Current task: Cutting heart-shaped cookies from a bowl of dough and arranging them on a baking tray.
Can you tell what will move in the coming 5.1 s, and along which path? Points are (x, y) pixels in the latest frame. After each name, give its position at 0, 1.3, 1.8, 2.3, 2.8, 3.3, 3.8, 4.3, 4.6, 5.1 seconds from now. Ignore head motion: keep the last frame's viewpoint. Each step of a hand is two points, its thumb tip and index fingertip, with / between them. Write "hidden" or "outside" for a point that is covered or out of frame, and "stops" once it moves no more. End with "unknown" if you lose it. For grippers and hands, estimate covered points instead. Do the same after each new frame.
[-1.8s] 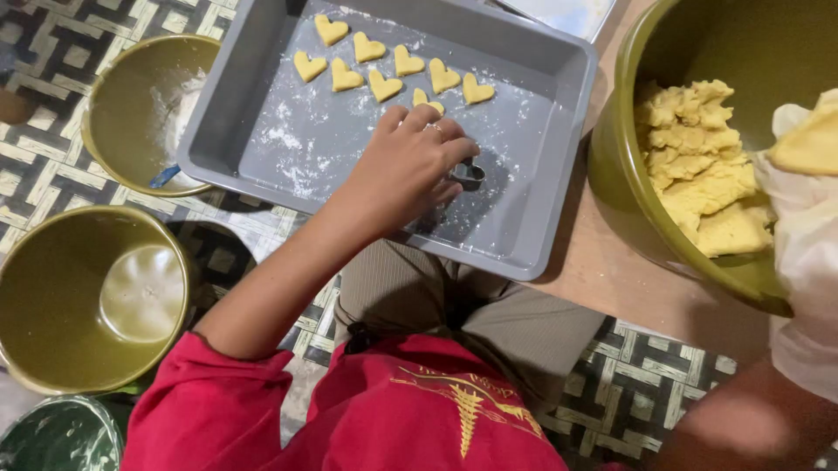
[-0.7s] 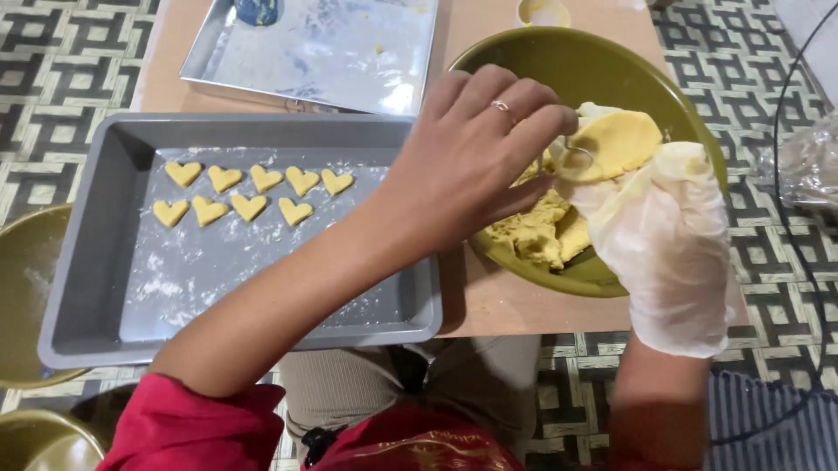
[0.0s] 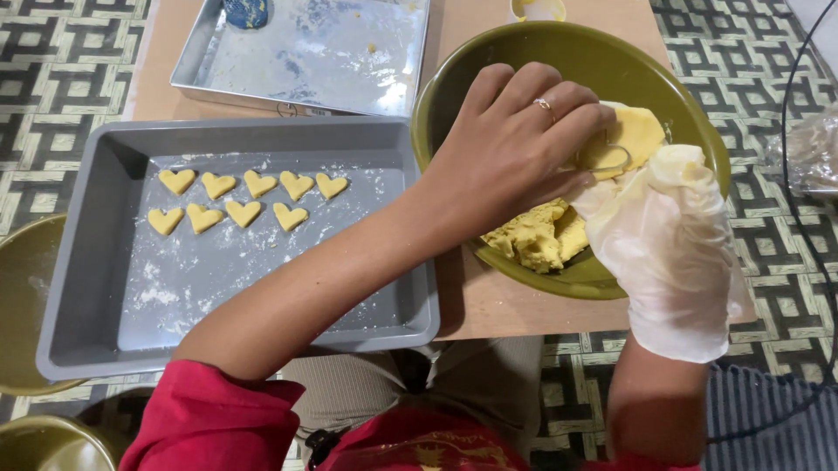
metal heart-shaped cookie cutter: (605, 154) (606, 154) (598, 149) (590, 142) (592, 144) (597, 148) (580, 153) (572, 155) (568, 154) (462, 160)
heart-shaped dough cookie: hidden hidden hidden hidden hidden hidden (579, 153) (571, 155) (567, 154) (427, 174)
flattened piece of yellow dough: (626, 139) (630, 136) (625, 132) (618, 123) (619, 119) (623, 116) hidden hidden hidden hidden
left hand: (590, 171)/(603, 109) (591, 150)/(589, 105) (590, 149)/(585, 94) (567, 146)/(582, 80) (568, 149)/(584, 89) (577, 156)/(590, 94) (562, 157)/(574, 97) (551, 161)/(564, 98) (550, 164)/(558, 102) (443, 165)/(443, 114)
right hand: (585, 180)/(617, 134) (595, 179)/(620, 155) (647, 170)/(613, 141) (590, 173)/(587, 137) (585, 164)/(598, 85) (592, 170)/(598, 88) (594, 196)/(587, 176) (592, 181)/(591, 165) (592, 193)/(590, 184) (480, 166)/(497, 148)

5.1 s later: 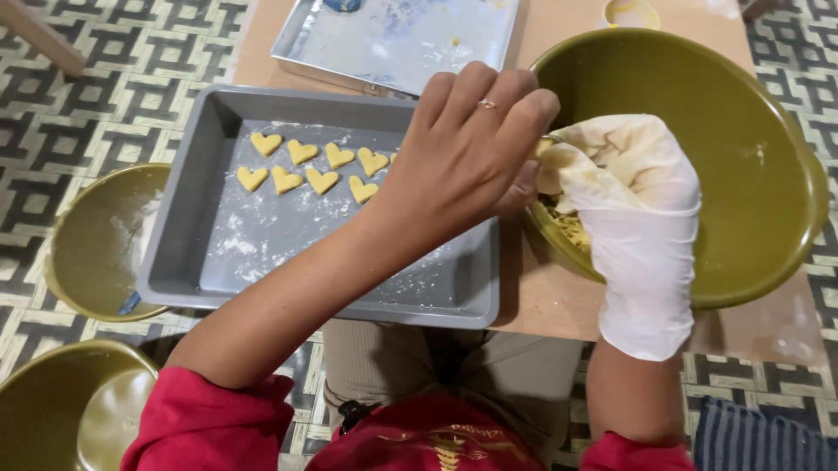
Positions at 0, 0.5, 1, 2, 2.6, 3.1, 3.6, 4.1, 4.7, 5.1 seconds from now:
metal heart-shaped cookie cutter: (545, 147) (388, 163) (396, 177) hidden hidden hidden (387, 173) hidden hidden hidden
heart-shaped dough cookie: (497, 159) (386, 163) (393, 177) hidden hidden hidden hidden hidden hidden hidden
left hand: (522, 151)/(536, 99) (380, 170)/(368, 130) (383, 182)/(379, 144) (385, 169)/(376, 138) (385, 176)/(378, 137) (385, 177)/(378, 137) (379, 173)/(377, 132) (383, 175)/(378, 133) stops
right hand: (559, 155)/(580, 140) (424, 166)/(424, 159) (410, 188)/(399, 175) (399, 174)/(399, 169) (398, 169)/(394, 156) (397, 170)/(393, 157) (408, 171)/(396, 168) (397, 178)/(393, 175) (393, 172)/(385, 160) (393, 176)/(387, 160)

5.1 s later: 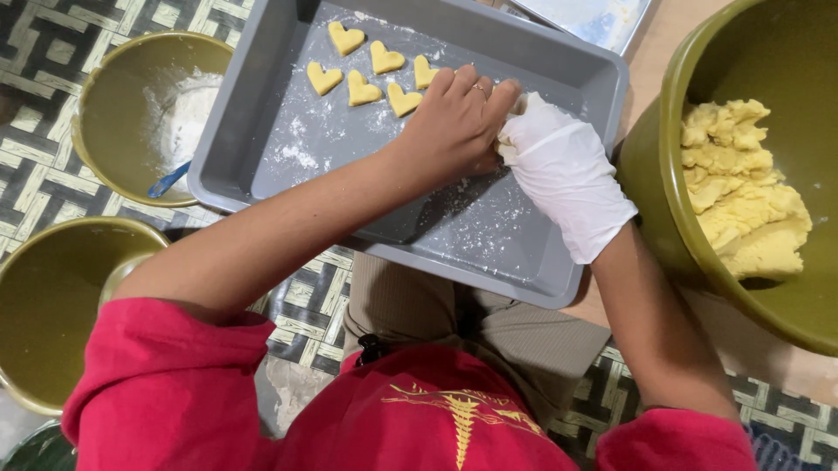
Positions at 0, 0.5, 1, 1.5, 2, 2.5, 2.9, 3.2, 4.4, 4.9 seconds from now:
metal heart-shaped cookie cutter: hidden (501, 134) (500, 133) (498, 132) (490, 101) (481, 105) (498, 247) (512, 237) (517, 216) (517, 216)
large mass of yellow dough: (738, 190) (738, 190) (738, 190) (738, 190) (738, 190) (738, 190) (738, 190) (738, 190) (729, 206) (737, 200)
left hand: (494, 140)/(508, 93) (486, 133)/(506, 87) (490, 136)/(507, 80) (481, 135)/(501, 78) (483, 108)/(479, 53) (473, 118)/(456, 56) (490, 231)/(498, 193) (514, 249)/(512, 204) (664, 319)/(752, 256) (675, 305)/(746, 246)
right hand: (506, 141)/(502, 119) (511, 136)/(514, 129) (509, 136)/(509, 129) (526, 161)/(520, 155) (513, 164)/(507, 155) (540, 171)/(539, 166) outside (819, 198)/(795, 152) (681, 172)/(691, 118) (734, 178)/(700, 158)

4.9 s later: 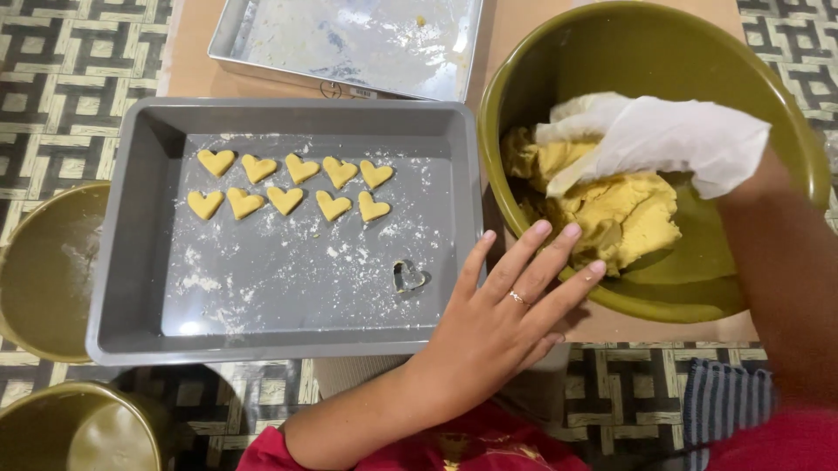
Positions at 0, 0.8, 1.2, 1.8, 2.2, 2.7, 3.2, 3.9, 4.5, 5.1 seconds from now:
small lump of yellow dough: hidden hidden hidden hidden hidden hidden (603, 111) (610, 108) (640, 71) (644, 98)
large mass of yellow dough: (596, 199) (606, 190) (603, 192) (600, 201) (605, 194) (604, 192) (609, 189) (611, 186) (602, 194) (602, 194)
right hand: (587, 181)/(557, 168) (606, 167)/(598, 116) (653, 189)/(621, 164) (568, 162)/(559, 158) (626, 155)/(603, 113) (614, 146)/(590, 121) (589, 137)/(583, 117) (587, 133)/(591, 116) (617, 95)/(605, 93) (607, 54)/(612, 84)

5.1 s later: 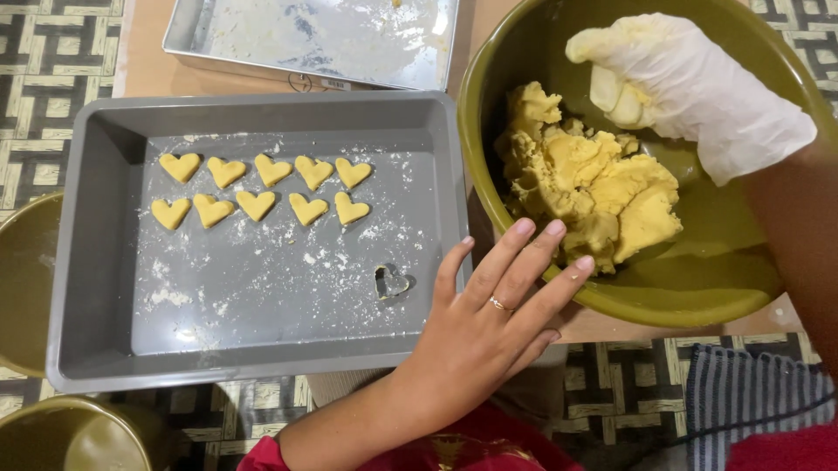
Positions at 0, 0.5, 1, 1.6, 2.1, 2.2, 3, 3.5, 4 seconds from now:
small lump of yellow dough: (628, 85) (608, 53) (656, 94) (579, 84) (558, 118) (566, 109) (557, 134) (626, 90) (621, 99)
right hand: (588, 39)/(594, 71) (616, 29)/(608, 34) (642, 44)/(645, 41) (593, 108)/(587, 62) (549, 139)/(546, 129) (551, 127)/(550, 124) (543, 164)/(529, 138) (597, 122)/(577, 102) (601, 50)/(594, 77)

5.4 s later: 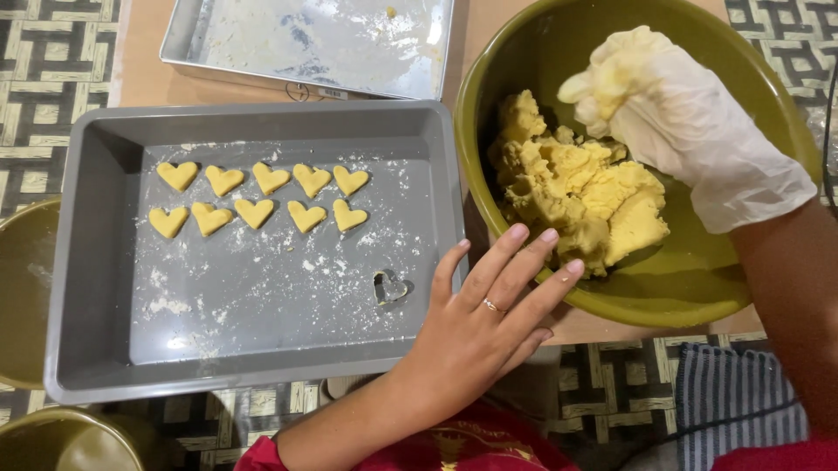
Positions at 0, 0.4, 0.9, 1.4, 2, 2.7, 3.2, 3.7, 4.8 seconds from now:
small lump of yellow dough: (611, 85) (653, 79) (647, 83) (648, 72) (628, 77) (604, 59) (615, 67) (594, 91) (598, 70)
right hand: (616, 66)/(604, 61) (651, 16)/(634, 43) (635, 37)/(640, 71) (663, 16)/(648, 53) (621, 59)/(610, 70) (589, 86)/(584, 57) (596, 89)/(594, 59) (579, 103)/(571, 89) (582, 86)/(575, 61)

